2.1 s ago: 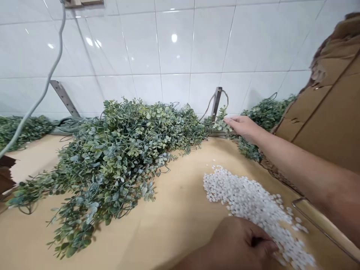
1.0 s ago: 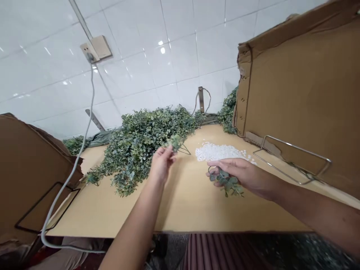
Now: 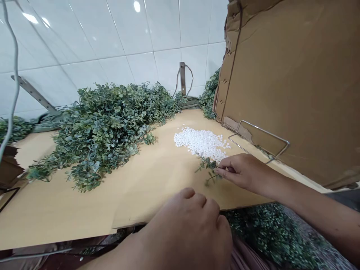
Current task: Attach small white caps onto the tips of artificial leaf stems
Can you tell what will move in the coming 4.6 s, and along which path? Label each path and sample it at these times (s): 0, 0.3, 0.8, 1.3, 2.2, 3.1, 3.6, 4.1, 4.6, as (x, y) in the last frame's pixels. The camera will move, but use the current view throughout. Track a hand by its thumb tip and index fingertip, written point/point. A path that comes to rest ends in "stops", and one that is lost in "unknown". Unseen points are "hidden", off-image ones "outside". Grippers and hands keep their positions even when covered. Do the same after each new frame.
green artificial leaf sprig: (210, 168) (207, 163) (205, 165) (210, 171) (209, 170) (220, 184) (213, 186) stops
small white cap: hidden hidden hidden hidden hidden (188, 150) (204, 163) stops
left hand: (229, 248)/(216, 235) (225, 234)/(218, 225) (191, 166)/(191, 158) (195, 167)/(199, 168) (195, 167)/(194, 170) (189, 150)/(188, 151) (210, 166)/(208, 164) (208, 163)/(206, 163) (205, 163)/(204, 163)
right hand: (218, 171)/(231, 180) (217, 170)/(229, 176) (211, 172)/(222, 177) (206, 162)/(208, 164) (212, 156)/(211, 156) (210, 167)/(209, 170) (208, 168)/(206, 171) (208, 169)/(205, 171) (209, 169)/(208, 174)

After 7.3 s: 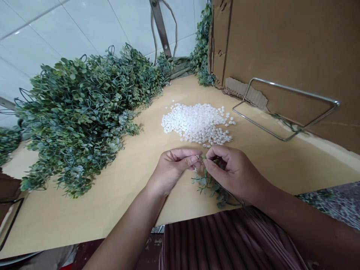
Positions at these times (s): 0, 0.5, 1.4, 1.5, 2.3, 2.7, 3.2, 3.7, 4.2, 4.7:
green artificial leaf sprig: (210, 184) (210, 185) (211, 186) (210, 185) (215, 187) (216, 202) (231, 193) (219, 197) (199, 201) (194, 204)
small white cap: (199, 157) (199, 157) (202, 159) (202, 158) (207, 176) (211, 189) (225, 182) hidden hidden hidden
small white cap: hidden hidden hidden hidden hidden hidden (181, 137) (181, 151) (179, 173) (175, 178)
left hand: (205, 158)/(201, 156) (206, 159)/(201, 157) (211, 162)/(203, 160) (211, 161)/(204, 158) (195, 181)/(206, 183) (195, 189)/(203, 186) (179, 140)/(183, 139) (187, 155)/(187, 154) (184, 174)/(184, 170) (181, 178)/(181, 176)
right hand: (206, 161)/(209, 170) (207, 161)/(210, 169) (205, 162)/(208, 171) (204, 160)/(207, 169) (202, 185)/(199, 179) (204, 193)/(199, 198) (214, 182)/(216, 193) (203, 172)/(203, 181) (185, 176)/(184, 185) (183, 178)/(182, 186)

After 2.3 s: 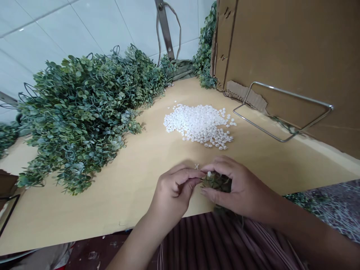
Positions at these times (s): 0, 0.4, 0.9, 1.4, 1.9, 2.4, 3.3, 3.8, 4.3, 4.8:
green artificial leaf sprig: (217, 184) (218, 198) (232, 190) (220, 194) (201, 198) (196, 201) (196, 201) (196, 202) (196, 202) (197, 188)
small white cap: (209, 174) (213, 186) (226, 180) hidden hidden hidden hidden hidden hidden hidden
small white cap: hidden hidden (183, 137) (183, 150) (182, 170) (179, 175) (177, 171) (178, 171) (182, 172) (191, 164)
left hand: (197, 178)/(208, 180) (198, 187)/(205, 184) (181, 139)/(185, 138) (190, 154)/(189, 153) (187, 171)/(187, 167) (184, 175)/(184, 173) (180, 173)/(179, 170) (181, 172)/(181, 169) (188, 174)/(185, 173) (192, 188)/(194, 172)
right hand: (204, 182)/(201, 177) (206, 190)/(201, 195) (215, 180)/(218, 190) (205, 169)/(205, 179) (188, 173)/(187, 182) (186, 175)/(184, 183) (185, 175)/(186, 185) (185, 175)/(186, 185) (185, 175)/(186, 185) (193, 167)/(189, 171)

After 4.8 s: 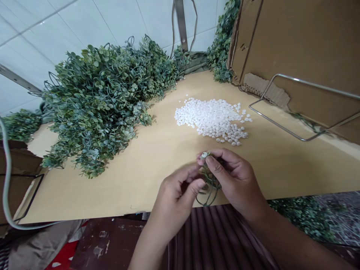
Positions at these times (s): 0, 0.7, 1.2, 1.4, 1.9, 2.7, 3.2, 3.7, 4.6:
green artificial leaf sprig: (209, 180) (212, 190) (220, 191) (227, 198) (226, 194) (220, 194) stops
small white cap: hidden hidden hidden hidden (178, 123) (194, 137) (205, 147) (207, 152) (209, 153)
left hand: (204, 179)/(206, 165) (201, 173)/(190, 152) (179, 141)/(183, 139) (176, 126)/(179, 125) (179, 126)/(178, 129) (202, 140)/(191, 136) (211, 148)/(208, 147) (213, 152)/(209, 151) (215, 155)/(210, 152)
right hand: (206, 159)/(202, 162) (201, 165)/(199, 160) (210, 156)/(206, 164) (212, 157)/(210, 166) (211, 157)/(209, 167) (209, 157)/(207, 167) (209, 158)/(210, 169) stops

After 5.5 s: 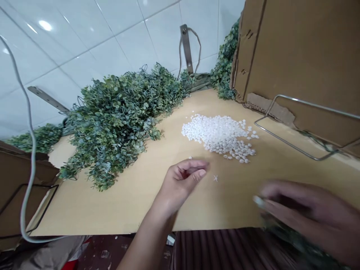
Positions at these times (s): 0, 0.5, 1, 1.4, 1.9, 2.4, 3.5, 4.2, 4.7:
green artificial leaf sprig: (155, 134) (153, 133) (154, 136) (198, 169) (226, 193) (195, 195) (203, 205) (202, 196) (205, 196)
small white cap: (190, 158) (190, 158) (190, 158) (190, 158) (190, 158) hidden hidden (196, 178) (201, 180)
left hand: (206, 171)/(206, 166) (156, 138)/(156, 132) (156, 131)/(149, 137) (200, 163)/(192, 164) (202, 188)/(199, 188) (185, 159)/(192, 159) (172, 162)/(174, 165) (200, 180)/(200, 175) (206, 182)/(202, 177)

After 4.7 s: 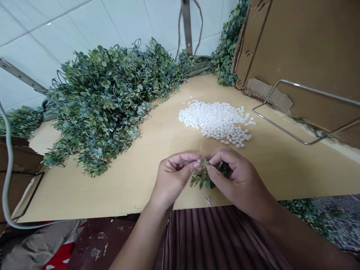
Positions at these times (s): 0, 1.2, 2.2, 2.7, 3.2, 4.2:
green artificial leaf sprig: (204, 175) (204, 182) (208, 188) (207, 188) (209, 188) (211, 180)
small white cap: (199, 161) (202, 162) (206, 164) (207, 164) (208, 165) (210, 157)
left hand: (204, 163)/(200, 159) (201, 162)/(201, 159) (204, 165)/(210, 163) (206, 165)/(210, 162) (206, 165)/(212, 165) (200, 158)/(201, 153)

